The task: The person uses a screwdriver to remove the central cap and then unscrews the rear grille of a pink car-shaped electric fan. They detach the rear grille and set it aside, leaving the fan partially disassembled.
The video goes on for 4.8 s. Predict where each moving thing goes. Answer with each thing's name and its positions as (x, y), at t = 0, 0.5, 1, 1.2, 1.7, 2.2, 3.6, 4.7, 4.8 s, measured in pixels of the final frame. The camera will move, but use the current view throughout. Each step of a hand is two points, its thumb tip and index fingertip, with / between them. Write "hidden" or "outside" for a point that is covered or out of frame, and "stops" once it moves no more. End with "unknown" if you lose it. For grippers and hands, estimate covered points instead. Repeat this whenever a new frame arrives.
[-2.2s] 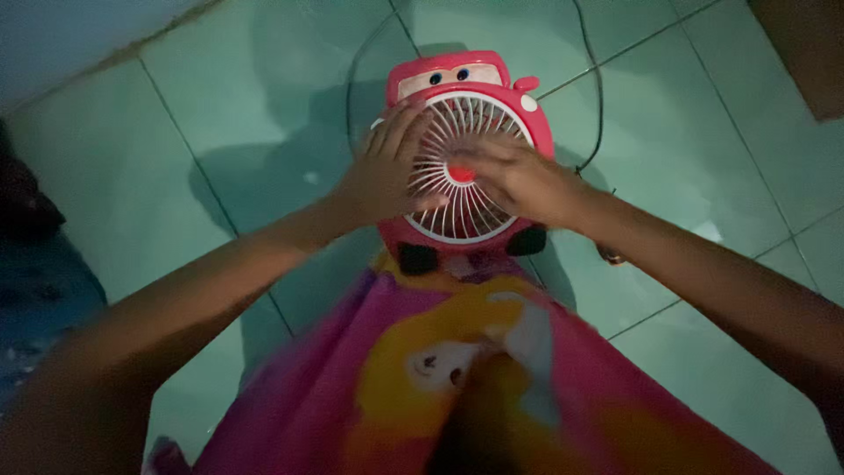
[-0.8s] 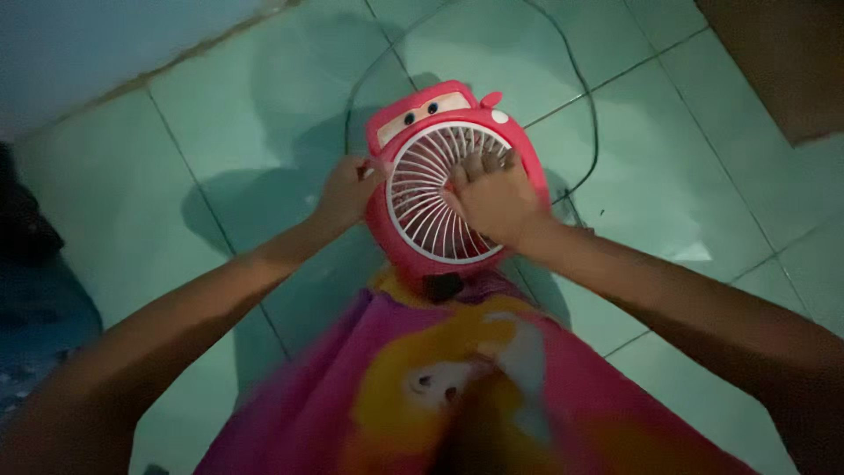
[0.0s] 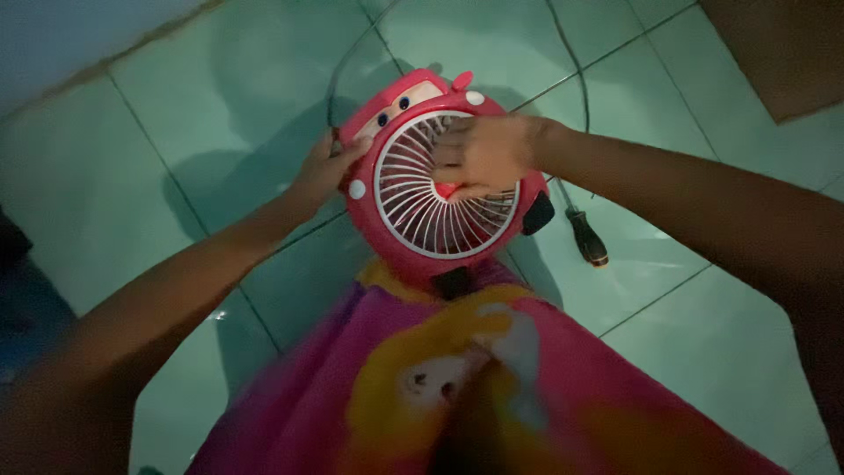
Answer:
pink car-shaped electric fan: (446, 182) (435, 179) (441, 180) (443, 181) (436, 172) (436, 179) (461, 64) (462, 125) (458, 128)
left hand: (365, 141)/(357, 128) (360, 134)/(362, 144) (374, 105)/(358, 118) (386, 100)/(377, 110) (392, 88)/(368, 112) (391, 99)/(385, 108) (472, 46)/outside (456, 212)/(464, 203) (457, 213)/(473, 201)
right hand: (453, 205)/(444, 173) (439, 199)/(442, 168) (442, 199)/(447, 158) (440, 204)/(439, 158) (433, 181)/(444, 157) (443, 198)/(436, 159) (600, 198)/(613, 183) (535, 195)/(529, 190) (535, 194)/(528, 187)

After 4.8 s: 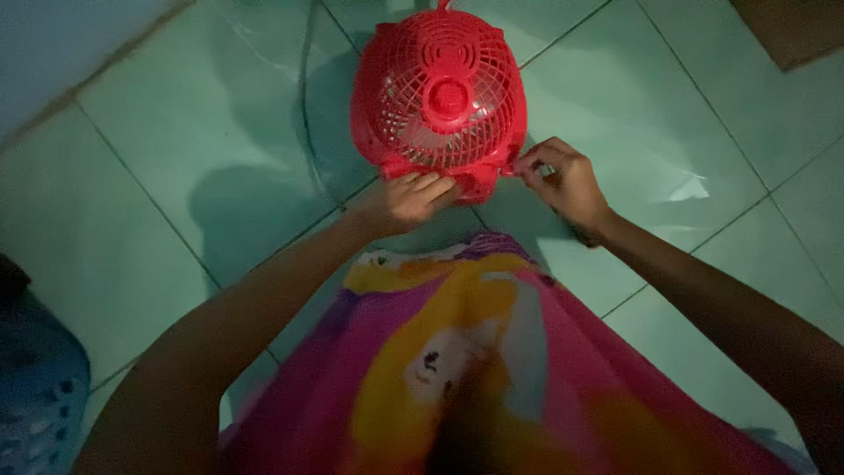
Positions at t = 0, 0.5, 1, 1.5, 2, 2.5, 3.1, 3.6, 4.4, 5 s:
black and yellow screwdriver: (580, 232) (580, 232) (563, 202) (620, 122) (570, 141) (569, 144) (577, 142) (586, 135) (588, 127) (585, 153)
left hand: (443, 197)/(459, 184) (440, 204)/(453, 191) (439, 199)/(459, 181) (437, 201)/(457, 190) (424, 206)/(451, 197) (431, 208)/(445, 196) (433, 206)/(452, 189) (434, 200)/(457, 183) (442, 216)/(465, 172) (499, 184)/(505, 174)
right hand: (526, 173)/(518, 166) (518, 189)/(516, 169) (564, 221)/(579, 200) (636, 134)/(649, 118) (581, 124)/(579, 130) (578, 124)/(573, 136) (590, 119)/(586, 134) (605, 109)/(598, 122) (603, 101)/(596, 118) (596, 137)/(584, 148)

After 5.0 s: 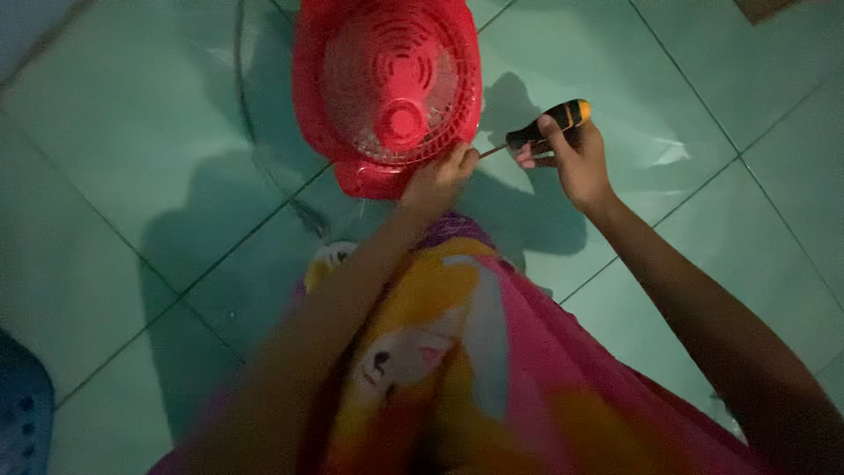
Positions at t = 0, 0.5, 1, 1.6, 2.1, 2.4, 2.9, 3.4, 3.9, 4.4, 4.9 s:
black and yellow screwdriver: (534, 132) (531, 147) (522, 156) (506, 167) (500, 136) (494, 136) (495, 145) (505, 151) (495, 140) (485, 150) (485, 156)
left hand: (458, 167)/(464, 157) (445, 166)/(446, 159) (446, 161)/(443, 154) (456, 182)/(461, 163) (442, 85)/(436, 17) (443, 82)/(433, 25) (440, 64)/(433, 5) (430, 60)/(427, 18) (431, 57)/(427, 6) (429, 61)/(428, 5) (430, 62)/(429, 21)
right hand: (546, 114)/(537, 126) (543, 138)/(544, 139) (519, 151)/(535, 149) (499, 179)/(513, 151) (509, 155)/(512, 117) (499, 149)/(518, 127) (500, 157)/(519, 122) (534, 154)/(525, 131) (514, 157)/(515, 112) (480, 150)/(503, 126) (484, 156)/(527, 155)

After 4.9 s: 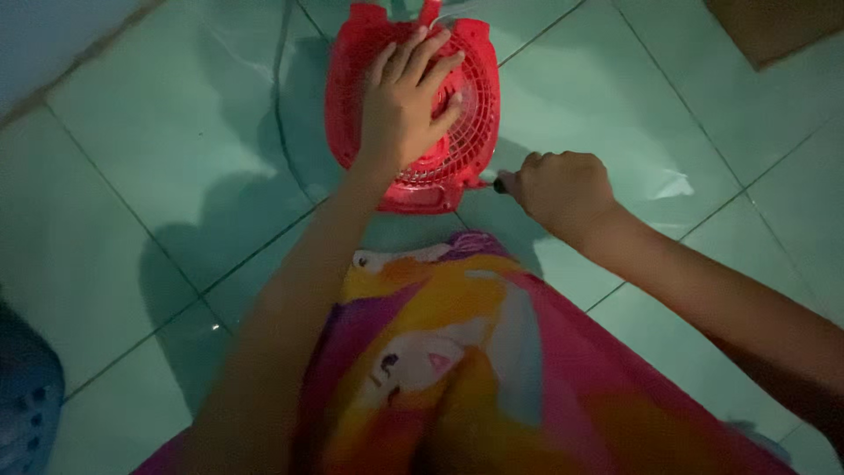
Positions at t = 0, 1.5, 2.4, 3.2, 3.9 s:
black and yellow screwdriver: (504, 185) (515, 180) (519, 167) (513, 163) (519, 174)
left hand: (454, 93)/(455, 56) (457, 92)/(458, 48) (454, 90)/(441, 35) (453, 91)/(444, 45) (452, 86)/(445, 30)
right hand: (503, 185)/(546, 185) (531, 184)/(559, 195) (543, 164)/(544, 146) (520, 166)/(537, 147) (533, 187)/(552, 162)

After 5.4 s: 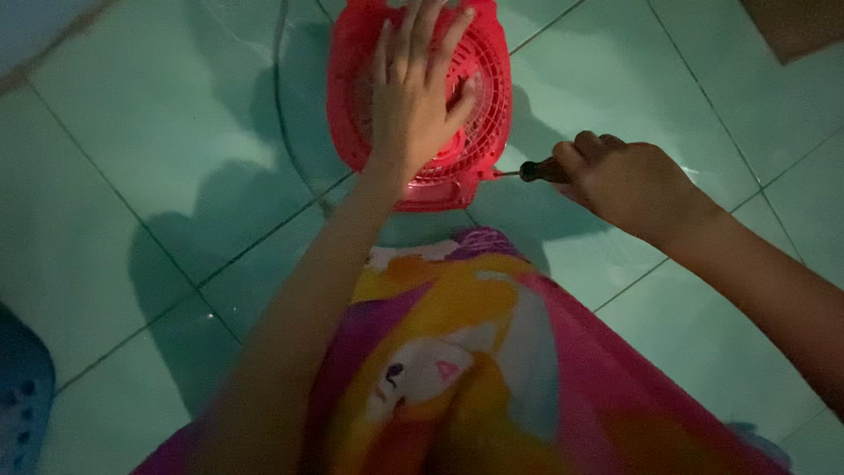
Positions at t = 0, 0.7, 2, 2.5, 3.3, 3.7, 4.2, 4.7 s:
black and yellow screwdriver: (537, 170) (542, 153) (540, 176) (545, 175) (556, 176) (550, 162) stops
right hand: (558, 185)/(572, 163) (550, 175)/(564, 130) (561, 193)/(563, 160) (554, 158)/(591, 210) (577, 176)/(589, 172) (572, 178)/(580, 147) (575, 182)/(584, 141) (560, 167)/(596, 150)

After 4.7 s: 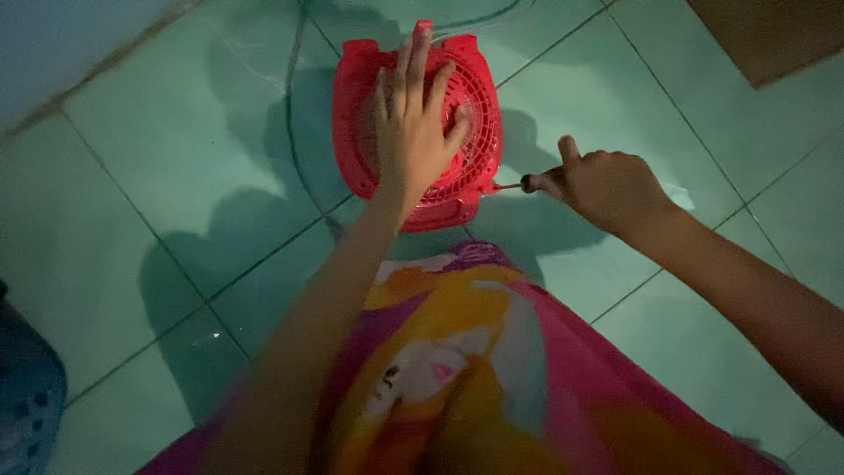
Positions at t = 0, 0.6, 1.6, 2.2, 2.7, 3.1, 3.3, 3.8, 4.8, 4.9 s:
right hand: (544, 187)/(577, 172) (523, 168)/(564, 171) (560, 205)/(553, 176) (525, 186)/(562, 172) (544, 181)/(567, 168) (551, 184)/(563, 167) (529, 189)/(568, 178) (543, 200)/(535, 173) (546, 200)/(571, 168) (570, 192)/(571, 174)

